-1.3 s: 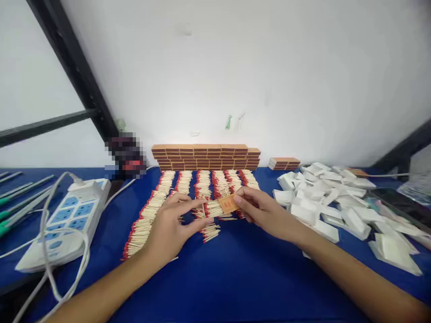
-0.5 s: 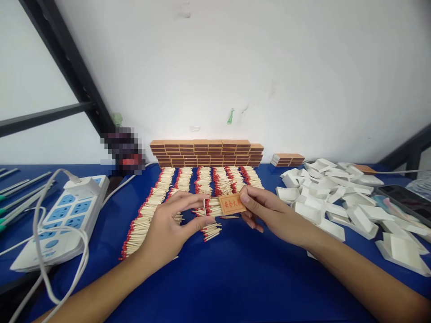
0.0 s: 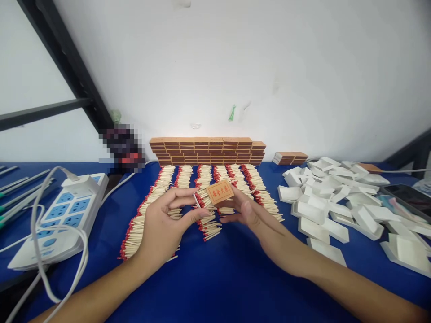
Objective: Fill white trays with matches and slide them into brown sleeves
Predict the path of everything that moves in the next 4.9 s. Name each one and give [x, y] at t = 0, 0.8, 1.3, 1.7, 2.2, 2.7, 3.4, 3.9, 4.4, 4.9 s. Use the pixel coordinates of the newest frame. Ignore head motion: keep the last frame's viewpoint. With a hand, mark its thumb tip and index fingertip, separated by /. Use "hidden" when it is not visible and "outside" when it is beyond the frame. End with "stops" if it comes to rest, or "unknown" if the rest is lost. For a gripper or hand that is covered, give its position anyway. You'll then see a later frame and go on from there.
brown matchbox sleeve: [221, 192] [219, 222] [218, 225] [228, 214] [275, 169] [273, 166] [271, 162] stops
left hand: [211, 210]/[197, 195] [231, 251]/[216, 205] [222, 234]/[217, 210] [226, 237]/[222, 200] [219, 229]/[223, 222] [216, 226]/[222, 224] [215, 226]/[221, 224] [215, 224]/[221, 224] [214, 223]/[220, 222] [212, 221]/[219, 220]
right hand: [247, 205]/[228, 179] [234, 226]/[215, 193] [213, 247]/[210, 208] [227, 221]/[229, 197] [281, 162]/[284, 166] unknown

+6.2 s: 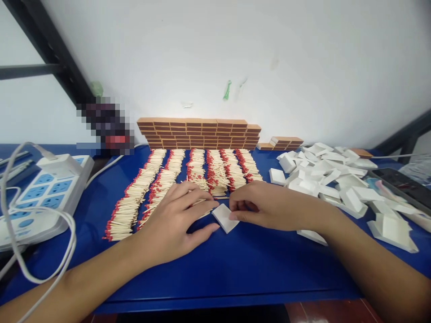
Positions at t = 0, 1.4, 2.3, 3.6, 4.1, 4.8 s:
white cardboard tray: [225, 217] [224, 215] [221, 214] [215, 213] [214, 210] [218, 211]
left hand: [216, 224]/[221, 207] [214, 225]/[216, 213] [215, 225]/[217, 212] [213, 223]/[211, 213] [212, 219]/[211, 208] [213, 219]/[212, 209]
right hand: [234, 215]/[242, 219] [251, 200]/[252, 204] [226, 198]/[227, 202] [223, 198]/[224, 202] [227, 206]/[230, 211] [243, 196]/[248, 200]

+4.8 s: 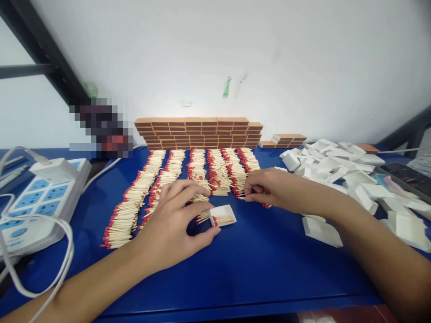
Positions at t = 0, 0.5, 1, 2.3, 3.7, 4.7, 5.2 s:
right hand: [247, 196]/[253, 201] [227, 208]/[230, 212] [253, 193]/[251, 199] [232, 213]/[235, 217] [248, 190]/[244, 196] [238, 194]/[241, 199] [251, 192]/[255, 197]

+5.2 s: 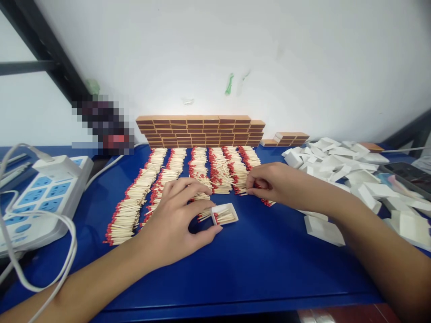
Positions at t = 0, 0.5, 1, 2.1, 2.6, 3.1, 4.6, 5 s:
right hand: [252, 190]/[256, 195] [234, 211]/[239, 215] [253, 192]/[255, 196] [254, 196]/[257, 201] [235, 204]/[237, 206] [248, 192]/[247, 195] [247, 188]/[248, 191] [251, 189]/[251, 193]

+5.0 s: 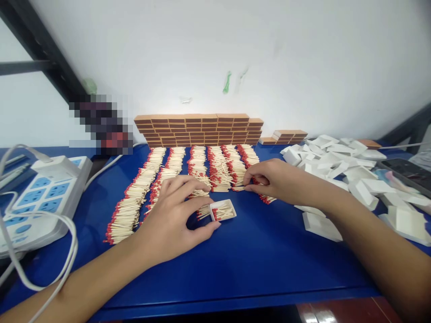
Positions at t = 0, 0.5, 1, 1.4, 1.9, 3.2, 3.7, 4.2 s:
right hand: [249, 187]/[250, 191] [256, 191]/[259, 195] [254, 193]/[257, 198] [255, 191]/[259, 196] [254, 190]/[258, 196] [252, 189]/[252, 194] stops

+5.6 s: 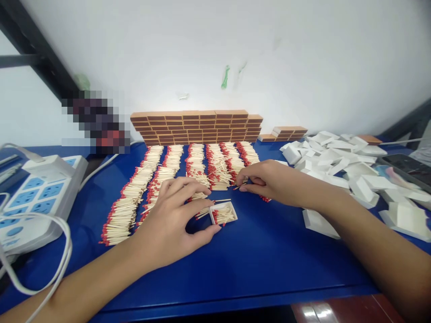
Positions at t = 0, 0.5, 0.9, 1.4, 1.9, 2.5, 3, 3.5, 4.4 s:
red-tipped match: [239, 187] [239, 186] [238, 191] [239, 190] [222, 209] hidden hidden hidden hidden
right hand: [242, 186]/[241, 190] [243, 185]/[246, 189] [240, 188]/[246, 192] [239, 188]/[246, 193] [222, 209]/[228, 211] [229, 217]/[231, 221] [226, 198]/[228, 201] [224, 192]/[219, 192] [227, 202]/[230, 205]

